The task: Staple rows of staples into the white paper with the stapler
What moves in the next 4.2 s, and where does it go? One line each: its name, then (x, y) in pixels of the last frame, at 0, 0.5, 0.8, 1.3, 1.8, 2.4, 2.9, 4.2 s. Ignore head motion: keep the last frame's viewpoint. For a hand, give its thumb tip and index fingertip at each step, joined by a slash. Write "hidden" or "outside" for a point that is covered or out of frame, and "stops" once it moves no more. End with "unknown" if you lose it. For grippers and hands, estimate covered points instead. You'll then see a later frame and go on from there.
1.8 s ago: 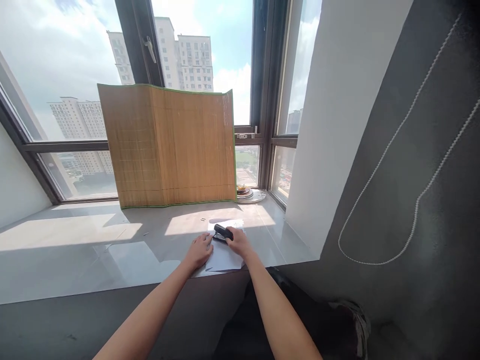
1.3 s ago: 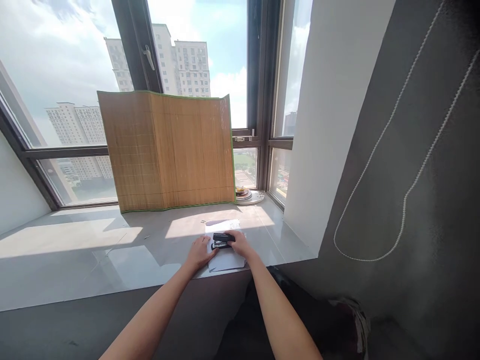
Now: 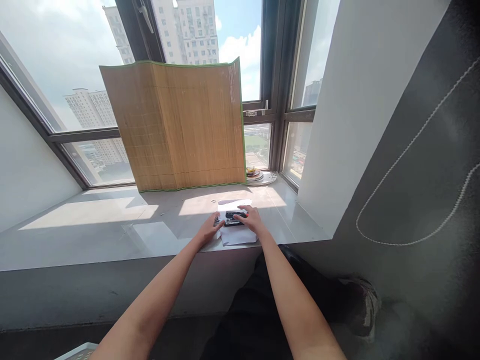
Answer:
black stapler with orange button: (235, 217) (222, 220) (217, 223) (238, 219) stops
left hand: (225, 222)/(222, 215) (201, 217)/(211, 212) (202, 218)/(209, 212) (211, 215)/(213, 215) (227, 222)/(228, 228) (221, 216)/(222, 226) (220, 215)/(222, 224) (215, 218)/(217, 222)
right hand: (235, 216)/(237, 210) (232, 222)/(222, 221) (224, 224)/(215, 225) (239, 225)/(240, 220) (222, 226)/(220, 226) (269, 209)/(264, 209) (267, 204)/(264, 201) (253, 205)/(248, 205)

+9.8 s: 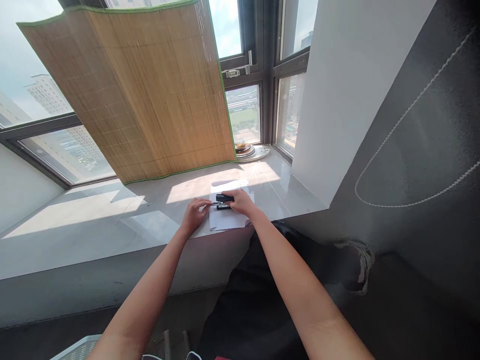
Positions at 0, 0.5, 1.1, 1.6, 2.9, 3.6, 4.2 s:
black stapler with orange button: (226, 201) (223, 208) (219, 206) (220, 208) (261, 190) (256, 197) (256, 194)
left hand: (210, 205)/(214, 205) (215, 215)/(212, 206) (213, 212)/(209, 205) (206, 203)/(214, 202) (214, 210)/(211, 209) (219, 213)/(221, 207) (243, 219)/(252, 204)
right hand: (227, 202)/(219, 196) (223, 212)/(216, 205) (217, 210)/(211, 204) (219, 211)/(212, 204) (258, 191)/(253, 183) (253, 199)/(245, 191) (259, 194)/(249, 189)

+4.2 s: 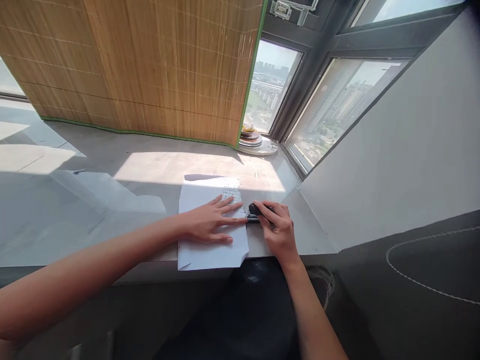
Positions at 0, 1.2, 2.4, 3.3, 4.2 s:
black stapler with orange button: (261, 212) (262, 213) (275, 208) (257, 205) (200, 202)
white paper sheet: (212, 223) (213, 224) (213, 224) (261, 230) (199, 218)
left hand: (231, 241)/(248, 221) (235, 246)/(250, 225) (236, 242)/(250, 216) (191, 157)/(178, 172) (119, 139)/(129, 166)
right hand: (263, 213)/(252, 201) (261, 214)/(247, 203) (275, 210)/(277, 199) (255, 212)/(258, 210) (193, 174)/(198, 163)

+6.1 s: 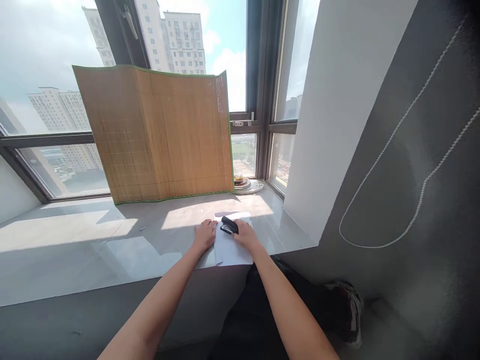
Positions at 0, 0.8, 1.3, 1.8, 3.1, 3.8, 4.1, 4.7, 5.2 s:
small strip of metal staples: hidden hidden hidden hidden (193, 229) hidden hidden hidden (219, 224)
left hand: (213, 228)/(217, 225) (212, 226)/(217, 224) (212, 225)/(216, 224) (208, 219)/(212, 221) (191, 226)/(192, 220) (196, 250)/(188, 243) (177, 241)/(166, 235) (178, 218)/(179, 220) (219, 216)/(223, 217)
right hand: (233, 235)/(231, 228) (245, 221)/(241, 222) (240, 221)/(241, 222) (239, 218)/(239, 221) (232, 232)/(233, 226) (232, 234)/(234, 231) (232, 234)/(234, 230) (227, 228)/(232, 223) (227, 229)/(218, 226)

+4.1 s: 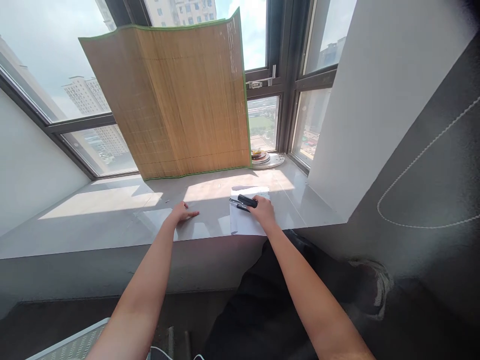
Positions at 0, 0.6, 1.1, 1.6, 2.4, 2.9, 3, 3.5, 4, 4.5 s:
small strip of metal staples: hidden hidden (234, 196) (264, 183) (276, 177) stops
left hand: (196, 211)/(186, 206) (196, 191)/(196, 192) (235, 188)/(238, 189) (237, 177)/(238, 182) (221, 187)/(225, 186) (220, 187)/(220, 188) (220, 184)/(222, 185) (231, 192)/(234, 193) (240, 199)/(242, 197) (245, 204)/(246, 205)
right hand: (248, 207)/(250, 203) (243, 201)/(248, 196) (243, 201)/(234, 198) (267, 180)/(263, 184) (277, 172)/(278, 175) (269, 182)/(266, 183) (253, 188)/(253, 188) (242, 203)/(241, 199) (251, 201)/(246, 198) (250, 202)/(246, 200)

